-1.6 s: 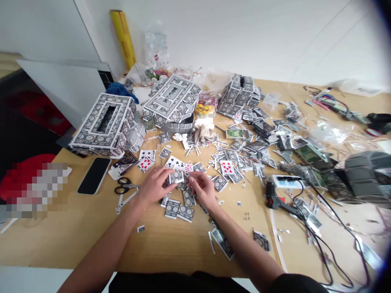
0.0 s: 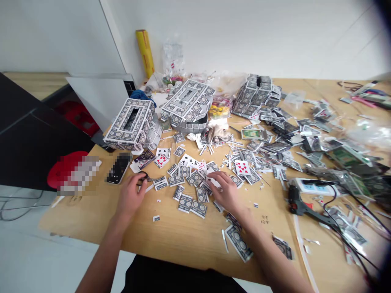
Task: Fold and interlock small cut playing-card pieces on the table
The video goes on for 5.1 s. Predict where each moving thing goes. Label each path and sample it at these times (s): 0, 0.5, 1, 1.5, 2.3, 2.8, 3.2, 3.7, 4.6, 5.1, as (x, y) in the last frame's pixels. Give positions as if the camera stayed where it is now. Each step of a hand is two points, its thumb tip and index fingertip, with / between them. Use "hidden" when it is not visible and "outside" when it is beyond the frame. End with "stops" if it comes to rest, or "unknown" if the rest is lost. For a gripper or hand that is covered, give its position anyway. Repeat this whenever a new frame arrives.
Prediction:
folded gray patterned card piece: (195, 179) (195, 179) (195, 179) (195, 179) (195, 179) (197, 182) (204, 181) (205, 185) (205, 187) (205, 188)
folded card piece with red pips: hidden hidden hidden hidden hidden hidden (186, 171) (193, 183) (192, 178) (190, 178)
left hand: (145, 180)/(145, 176) (134, 182)/(133, 179) (192, 187)/(194, 175) (190, 185)/(192, 177) (180, 171)/(181, 170) (196, 188)/(198, 180) (190, 179)/(192, 181) (195, 185)/(196, 180) (193, 182)/(192, 177) (190, 181)/(190, 177)
right hand: (209, 181)/(205, 177) (206, 185)/(204, 179) (206, 184)/(206, 176) (214, 178)/(210, 171) (204, 186)/(202, 179) (204, 184)/(204, 180) (209, 182)/(206, 177) (202, 187)/(203, 182) (203, 190)/(201, 184) (205, 192)/(200, 186)

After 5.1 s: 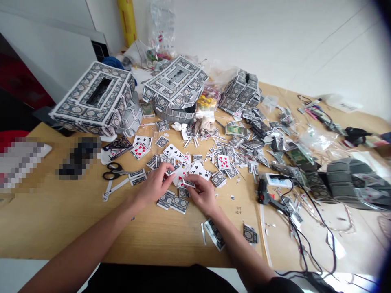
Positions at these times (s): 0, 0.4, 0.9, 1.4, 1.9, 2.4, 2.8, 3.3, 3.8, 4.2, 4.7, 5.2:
folded gray patterned card piece: (189, 183) (189, 182) (189, 185) (191, 179) (194, 179) (197, 173) (191, 177) (186, 179) (193, 178) (192, 180) (189, 183) (186, 184)
folded card piece with red pips: (173, 172) (176, 173) (179, 185) (178, 177) (175, 173) (180, 175) (177, 175) (174, 172) (173, 177) (170, 179) (171, 180) (172, 181)
left hand: (174, 175)/(173, 171) (172, 176)/(178, 172) (178, 187)/(185, 183) (172, 177)/(179, 174) (168, 178)/(178, 176) (177, 188)/(185, 189) (172, 176)/(181, 171) (178, 179)/(172, 181) (174, 177)/(172, 177) (173, 178)/(176, 177) (176, 179)/(177, 177) (176, 182)/(177, 178)
right hand: (188, 187)/(183, 180) (187, 185)/(184, 178) (187, 187)/(184, 183) (192, 181)/(187, 176) (191, 179)/(190, 178) (197, 175)/(197, 171) (194, 176)/(194, 175) (186, 183)/(188, 173) (192, 180)/(187, 176) (188, 183)/(188, 173) (184, 187)/(182, 175) (179, 192)/(180, 175)

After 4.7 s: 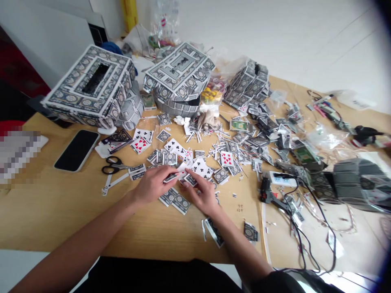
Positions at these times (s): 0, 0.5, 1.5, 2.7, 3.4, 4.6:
folded card piece with red pips: (172, 177) (174, 178) (173, 179) (183, 183) (183, 184) hidden
left hand: (178, 176)/(179, 174) (178, 178)/(179, 175) (178, 176)/(179, 175) (179, 182)/(182, 180) (183, 184)/(181, 183) (176, 186)/(183, 185)
right hand: (185, 184)/(184, 171) (180, 189)/(182, 172) (181, 188)/(181, 172) (188, 183)/(190, 176) (185, 193)/(187, 180) (180, 188)/(185, 170)

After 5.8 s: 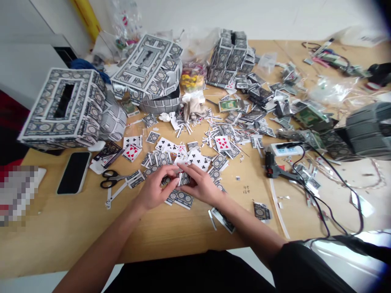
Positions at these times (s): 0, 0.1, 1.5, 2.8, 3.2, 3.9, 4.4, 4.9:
folded gray patterned card piece: (184, 179) (183, 178) (180, 178) (192, 160) (183, 175) (185, 168) (187, 163) (190, 156)
folded card piece with red pips: (174, 177) (173, 178) (171, 179) (153, 168) (172, 179) (157, 171) (170, 165) (163, 165)
left hand: (176, 179)/(178, 169) (175, 179)/(177, 170) (176, 181)/(171, 186) (155, 160)/(155, 158) (174, 179)/(177, 180) (161, 174)/(160, 167) (163, 170)/(168, 160) (165, 167)/(165, 161)
right hand: (177, 189)/(176, 164) (177, 189)/(176, 166) (179, 185)/(173, 172) (192, 168)/(194, 151) (180, 182)/(178, 172) unknown

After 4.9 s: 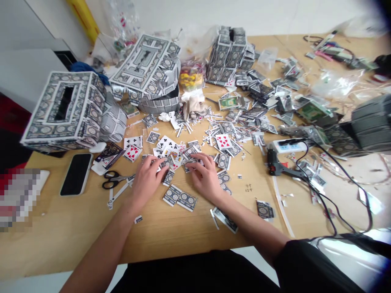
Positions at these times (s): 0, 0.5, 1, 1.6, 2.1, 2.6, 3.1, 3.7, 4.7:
folded gray patterned card piece: (190, 155) (191, 153) (182, 157) stops
folded card piece with red pips: (164, 164) (161, 169) (157, 168) (156, 168) (162, 170) (170, 177) (169, 177) (170, 174) (172, 178)
small gray patterned card piece: hidden (189, 170) (189, 170) (189, 172) (191, 168) (185, 172) (181, 171) (185, 171) (183, 178)
left hand: (165, 166)/(166, 160) (166, 168)/(166, 168) (163, 167)/(163, 158) (159, 170)/(159, 160) (167, 171)/(169, 165) (175, 182)/(177, 176) (177, 179)/(175, 172) (177, 177)/(176, 173) (180, 184)/(175, 179)
right hand: (192, 168)/(185, 167) (195, 164)/(196, 150) (196, 163)/(189, 157) (193, 163)/(192, 147) (190, 168)/(196, 158) (189, 173)/(186, 176) (188, 174)/(184, 177) (188, 173)/(185, 170) (188, 180)/(181, 176)

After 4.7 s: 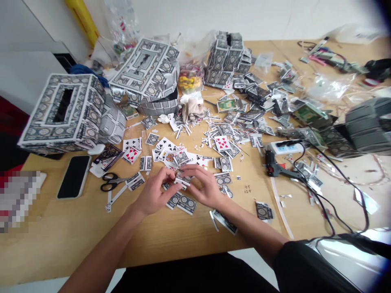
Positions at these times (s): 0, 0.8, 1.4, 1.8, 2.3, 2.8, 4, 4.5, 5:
left hand: (180, 185)/(174, 181) (175, 178)/(174, 178) (177, 180)/(173, 174) (177, 181)/(173, 186) (177, 182)/(172, 187) (176, 182)/(170, 188) (174, 177)/(172, 179) (175, 181)/(173, 182) (179, 188)/(169, 190)
right hand: (187, 182)/(180, 177) (179, 191)/(176, 173) (180, 190)/(177, 172) (181, 189)/(176, 172) (181, 190)/(176, 172) (179, 190)/(175, 173) (185, 175)/(184, 173) (182, 180)/(183, 178) (181, 190)/(184, 185)

